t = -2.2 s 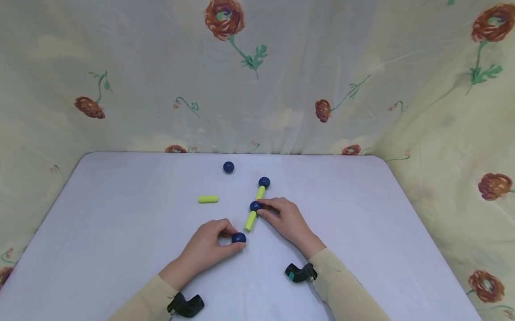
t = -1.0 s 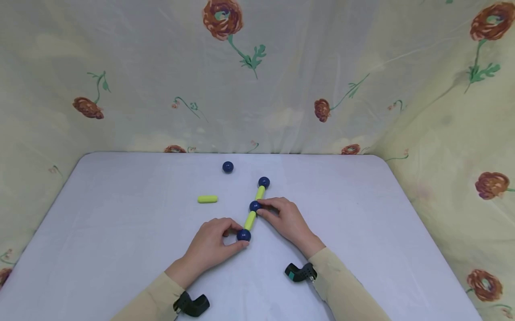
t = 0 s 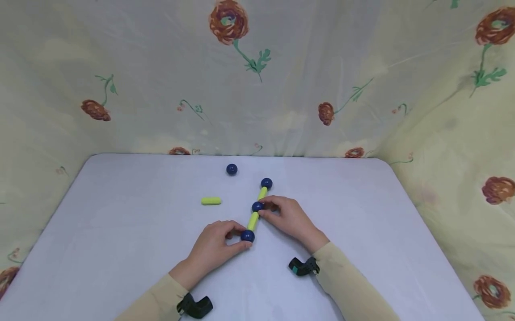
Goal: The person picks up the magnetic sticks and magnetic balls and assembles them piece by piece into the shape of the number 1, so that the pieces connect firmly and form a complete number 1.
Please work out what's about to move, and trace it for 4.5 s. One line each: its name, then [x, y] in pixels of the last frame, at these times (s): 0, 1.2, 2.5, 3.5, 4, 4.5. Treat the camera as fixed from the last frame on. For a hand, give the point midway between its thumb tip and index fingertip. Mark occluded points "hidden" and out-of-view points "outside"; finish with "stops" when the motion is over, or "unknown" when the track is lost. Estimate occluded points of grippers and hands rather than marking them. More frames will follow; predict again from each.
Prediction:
yellow-green magnetic stick: [212, 202] [212, 202] [211, 201] [208, 202] [211, 215] [217, 225]
left hand: [255, 232] [231, 213] [219, 198] [218, 202] [221, 214] [227, 222]

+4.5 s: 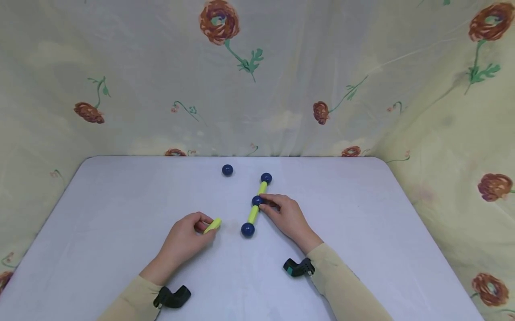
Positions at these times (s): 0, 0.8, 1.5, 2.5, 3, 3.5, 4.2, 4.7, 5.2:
yellow-green magnetic stick: [212, 226] [217, 228] [227, 232] [237, 236] stops
left hand: [223, 223] [227, 226] [236, 231] [244, 234] [243, 234] [243, 232] [244, 230] [244, 230] [235, 212]
right hand: [265, 198] [265, 196] [265, 195] [265, 195] [266, 195] [267, 203] [253, 217] stops

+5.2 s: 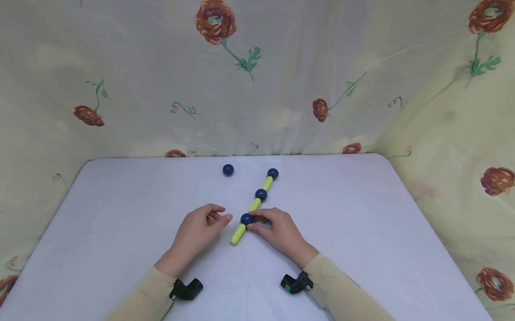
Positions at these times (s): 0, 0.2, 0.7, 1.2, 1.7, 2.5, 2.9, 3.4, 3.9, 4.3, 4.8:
dark blue magnetic ball: [228, 169] [228, 169] [228, 169] [228, 170] [226, 171] [214, 184] [212, 202] [209, 218] [208, 233] [212, 238] [214, 242]
left hand: [236, 211] [226, 192] [228, 175] [238, 168] [236, 170] [224, 183] [221, 202] [219, 217] [219, 230] [223, 234] [224, 240]

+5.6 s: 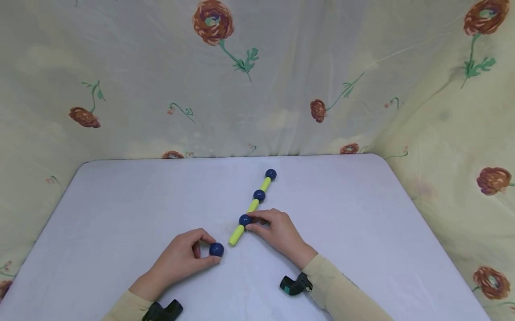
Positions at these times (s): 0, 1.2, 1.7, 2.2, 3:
chain of blue magnetic balls and yellow-green sticks: [259, 195] [259, 196] [259, 196] [259, 196] [233, 207]
dark blue magnetic ball: [245, 220] [245, 221] [244, 221] [246, 221] [230, 238]
yellow-green magnetic stick: [237, 235] [237, 235] [237, 235] [237, 235] [228, 257]
dark blue magnetic ball: [216, 250] [226, 250] [227, 250] [227, 251] [223, 278]
left hand: [226, 246] [236, 246] [236, 247] [237, 246] [232, 271]
right hand: [253, 218] [253, 217] [255, 214] [267, 192] [241, 202]

